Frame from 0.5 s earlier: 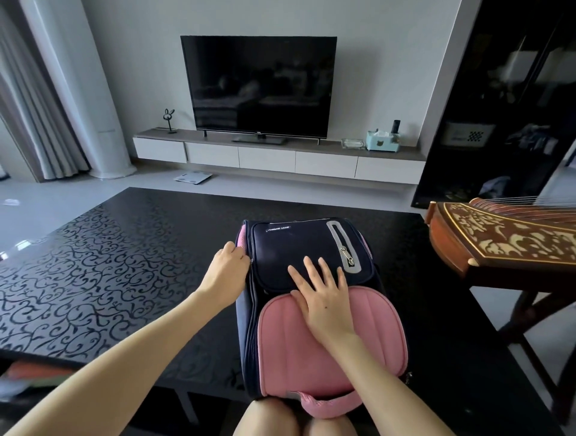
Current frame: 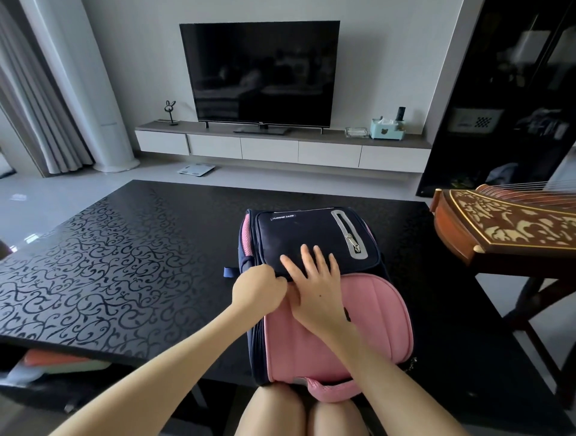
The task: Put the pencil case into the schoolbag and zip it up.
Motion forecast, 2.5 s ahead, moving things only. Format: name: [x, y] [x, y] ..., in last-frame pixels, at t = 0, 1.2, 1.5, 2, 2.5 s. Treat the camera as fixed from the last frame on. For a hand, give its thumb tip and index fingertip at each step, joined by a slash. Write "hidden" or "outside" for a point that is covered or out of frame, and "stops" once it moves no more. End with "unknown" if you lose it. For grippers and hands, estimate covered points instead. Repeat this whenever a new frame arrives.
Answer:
navy and pink schoolbag: [321, 288] [320, 284] [320, 277] [342, 277] [372, 284]
left hand: [277, 275]/[274, 289] [237, 269]/[272, 257] [239, 273]/[276, 259] [280, 291]/[302, 278] [325, 305]/[322, 245]
right hand: [292, 283]/[287, 261] [388, 273]/[390, 273] [376, 243]/[376, 243] [401, 312]/[429, 299] [414, 347]/[442, 316]

